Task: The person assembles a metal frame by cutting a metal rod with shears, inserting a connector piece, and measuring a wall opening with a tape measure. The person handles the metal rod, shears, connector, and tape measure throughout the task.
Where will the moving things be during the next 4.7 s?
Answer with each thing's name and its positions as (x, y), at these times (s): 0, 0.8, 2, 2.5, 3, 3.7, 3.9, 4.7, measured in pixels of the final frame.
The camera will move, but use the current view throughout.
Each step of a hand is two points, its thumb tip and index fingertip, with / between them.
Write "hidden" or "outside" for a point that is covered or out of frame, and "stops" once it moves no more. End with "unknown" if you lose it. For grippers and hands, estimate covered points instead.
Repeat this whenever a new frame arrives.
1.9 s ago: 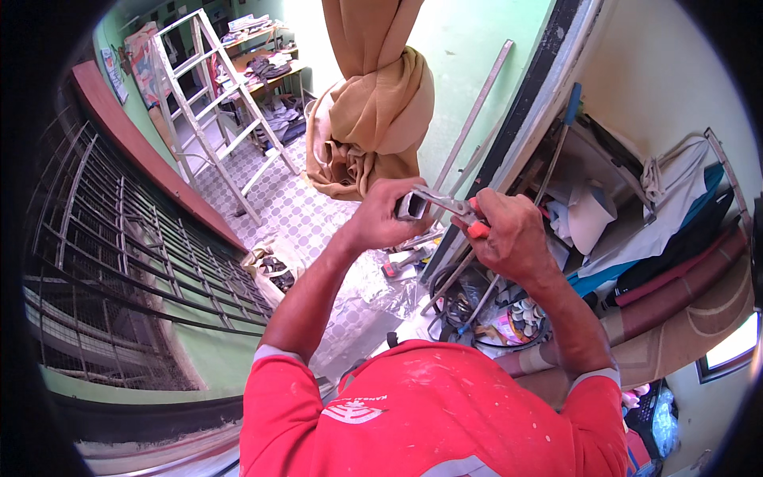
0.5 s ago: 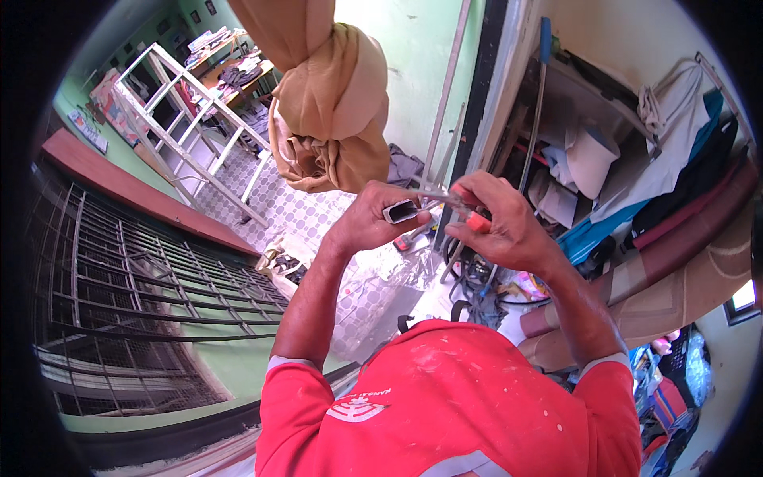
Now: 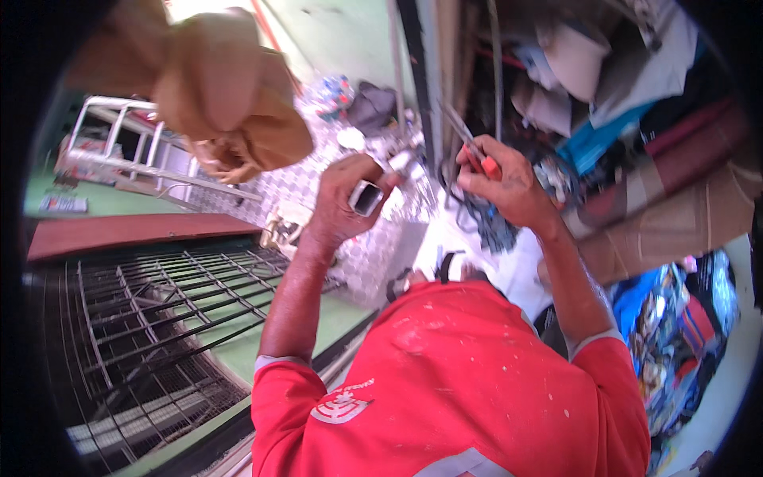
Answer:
long rectangular metal tube: (365, 198) (408, 211) (405, 188) (395, 195) (396, 191) (399, 201) stops
orange-handled metal shears: (473, 149) (467, 275) (461, 247) stops
short metal connector piece: hidden (480, 222) (470, 224) (470, 237) (466, 219) (483, 221) (481, 224) (485, 215)
left hand: (397, 177)/(373, 185) (441, 235)/(443, 224) (433, 212)/(435, 204) (435, 220)/(435, 215) (444, 218)/(439, 214) (436, 223)/(436, 213) (437, 227)/(436, 216) (447, 228)/(436, 212)
right hand: (463, 178)/(467, 162) (459, 285)/(477, 270) (468, 218)/(461, 225) (468, 222)/(455, 231) (461, 221)/(463, 220) (460, 224)/(462, 212) (460, 226)/(462, 216) (463, 223)/(461, 207)

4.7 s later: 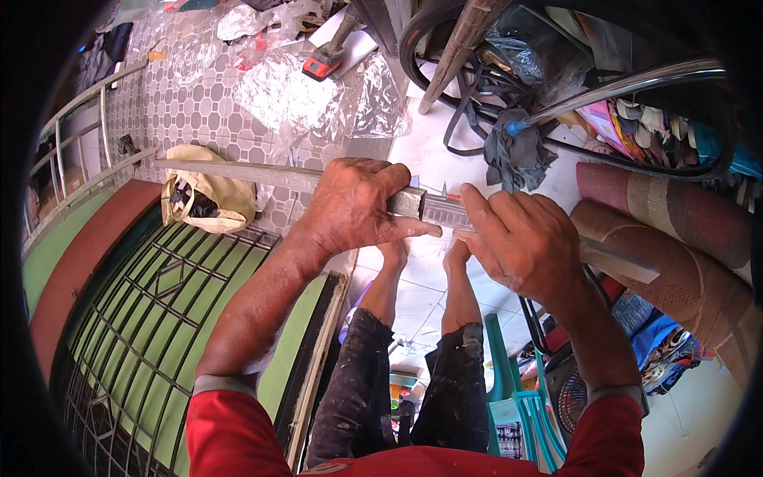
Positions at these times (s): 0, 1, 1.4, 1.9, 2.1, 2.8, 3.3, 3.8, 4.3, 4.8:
long rectangular metal tube: (292, 178) (288, 187) (288, 179) (296, 165) (299, 160) (304, 164) (302, 165) (299, 165) (306, 162) (307, 167)
short metal connector piece: (539, 236) (550, 221) (554, 217) (552, 211) (549, 209) (550, 204) (553, 196) (545, 199) (548, 204) (538, 210)
left hand: (427, 237)/(396, 191) (428, 243)/(394, 202) (431, 236)/(401, 193) (435, 213)/(400, 180) (438, 210)/(400, 177) (437, 212)/(404, 182) (435, 211)/(400, 184) (413, 200)/(408, 184) (417, 193)/(416, 177) (416, 198)/(418, 182)
right hand: (472, 238)/(469, 193) (475, 239)/(461, 191) (472, 234)/(462, 188) (464, 212)/(489, 195) (468, 209)/(490, 192) (461, 210)/(483, 193) (456, 207)/(481, 190) (451, 205)/(477, 193) (459, 199)/(480, 191) (451, 201)/(471, 196)

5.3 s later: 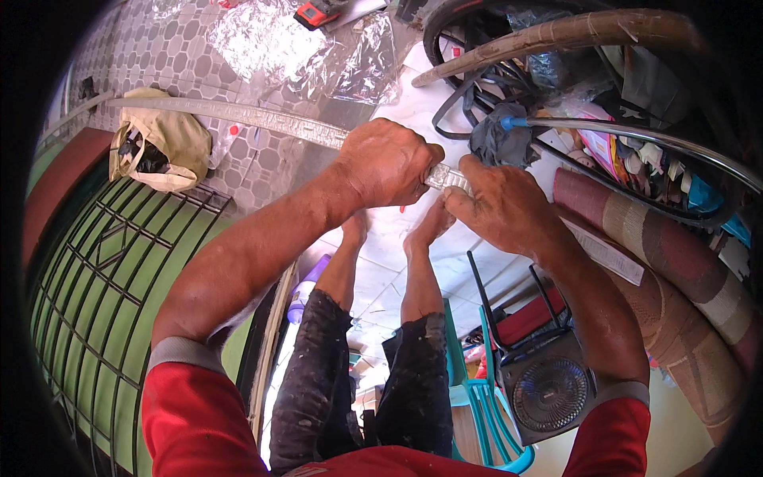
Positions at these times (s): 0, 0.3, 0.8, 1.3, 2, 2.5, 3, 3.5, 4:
long rectangular metal tube: (284, 124) (285, 127) (285, 115) (256, 105) (228, 143) (248, 162) (254, 157) (252, 148) (248, 148)
short metal connector piece: (542, 221) (545, 230) (513, 215) (516, 219) (527, 223) (512, 234) (510, 206) (510, 204) (504, 203)
left hand: (412, 180)/(414, 164) (410, 185)/(412, 167) (414, 173)/(408, 154) (389, 177)/(402, 133) (410, 192)/(379, 157) (395, 187)/(376, 163) (402, 190)/(377, 168) (403, 180)/(378, 157) (399, 175)/(379, 156)
right hand: (453, 193)/(475, 188) (449, 191)/(468, 193) (454, 190)/(478, 188) (445, 208)/(466, 172) (423, 196)/(443, 181) (414, 204)/(425, 198) (414, 196)/(426, 188) (413, 187)/(426, 179) (414, 182)/(425, 173)

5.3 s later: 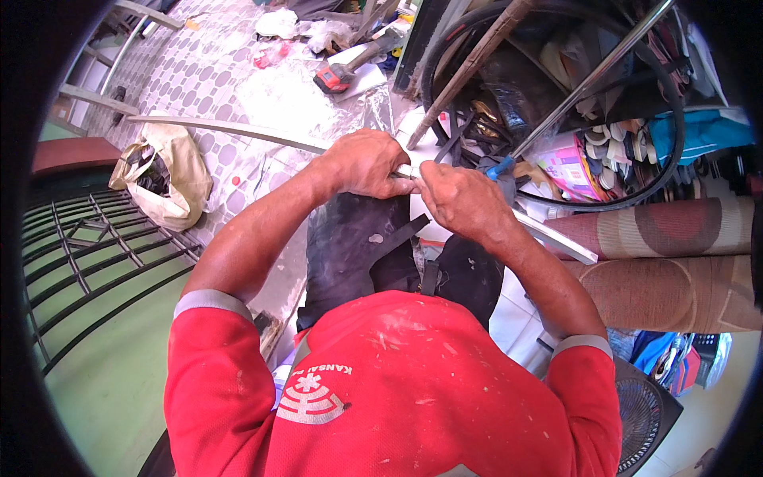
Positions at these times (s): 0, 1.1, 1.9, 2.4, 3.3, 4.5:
long rectangular metal tube: (269, 135) (270, 133) (276, 131) (302, 135) (259, 82) (230, 116)
orange-handled metal shears: (429, 243) (429, 243) (429, 243) (429, 243) (445, 169) (493, 143)
short metal connector piece: (513, 213) (493, 170) (518, 195) (507, 208) (508, 229) (508, 229)
left hand: (408, 188)/(392, 169) (413, 192)/(385, 171) (410, 190)/(391, 167) (399, 180)/(388, 165) (385, 117)/(374, 103) (349, 154)/(334, 141)
right hand: (420, 189)/(435, 180) (423, 188)/(433, 178) (446, 195)/(454, 184) (433, 203)/(434, 201) (441, 186)/(446, 198) (486, 144)/(482, 108)

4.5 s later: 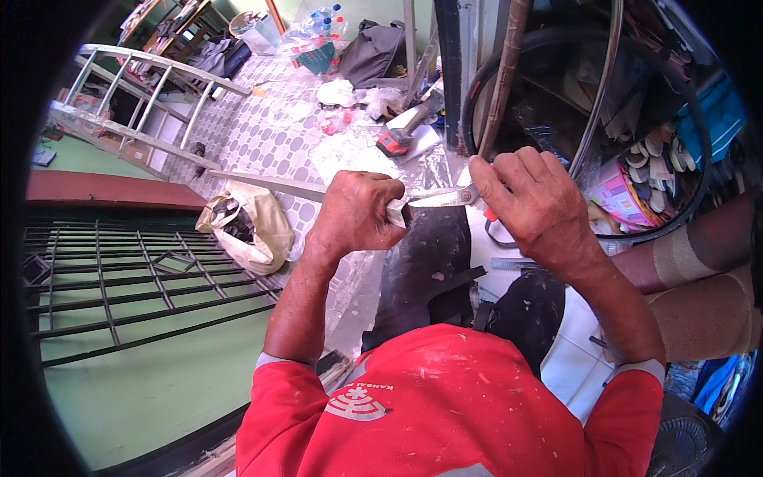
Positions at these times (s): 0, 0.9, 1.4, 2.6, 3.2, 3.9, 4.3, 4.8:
long rectangular metal tube: (298, 188) (294, 200) (306, 190) (311, 190) (310, 197) stops
orange-handled metal shears: (465, 197) (448, 211) (484, 206) (457, 254) (465, 253) (468, 251) (470, 251) (463, 255)
left hand: (395, 215)/(381, 205) (388, 228)/(379, 219) (411, 205)/(390, 202) (391, 204)/(390, 198) (407, 203)/(385, 206) (427, 201)/(394, 211) stops
right hand: (499, 193)/(485, 163) (491, 211)/(472, 186) (497, 223)/(500, 212) (459, 258)/(458, 278) (460, 264)/(483, 253) (463, 263)/(483, 255) (464, 263)/(487, 255) (459, 268)/(475, 274)

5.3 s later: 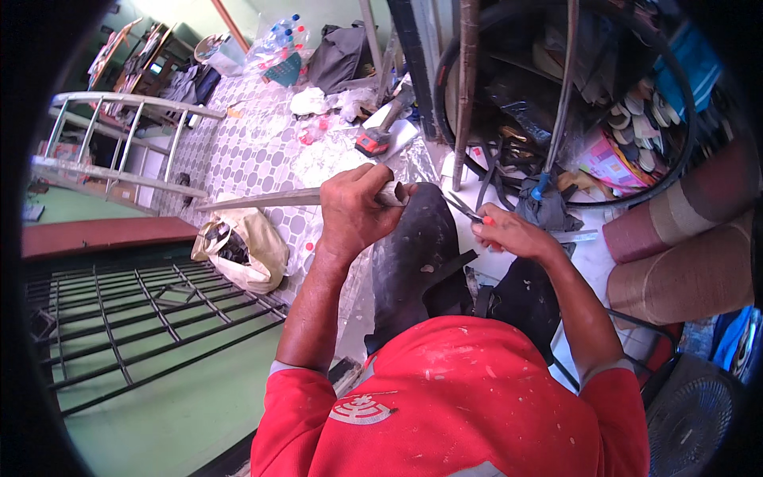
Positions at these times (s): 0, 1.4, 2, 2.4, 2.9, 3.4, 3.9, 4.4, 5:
long rectangular metal tube: (298, 197) (326, 197) (321, 209) (319, 203) (315, 203) (315, 195) (319, 199) (291, 183) (278, 186)
orange-handled metal shears: (476, 217) (471, 266) (471, 266) (471, 266) (471, 266) (471, 266) (471, 266) (453, 257) (460, 200)
left hand: (409, 191)/(383, 190) (418, 215)/(419, 195) (427, 223)/(421, 209) (429, 214)/(421, 205) (431, 213)/(422, 204) (433, 205)/(420, 194) (426, 222)/(416, 198) (414, 214)/(389, 190) (399, 196)/(381, 184)
right hand: (474, 230)/(481, 231) (484, 222)/(481, 195) (473, 227)/(468, 201) (477, 216)/(472, 193) (471, 215)/(480, 197) (490, 213)/(496, 198) (464, 243)/(467, 231) (465, 270)/(464, 267) (471, 228)/(479, 230)

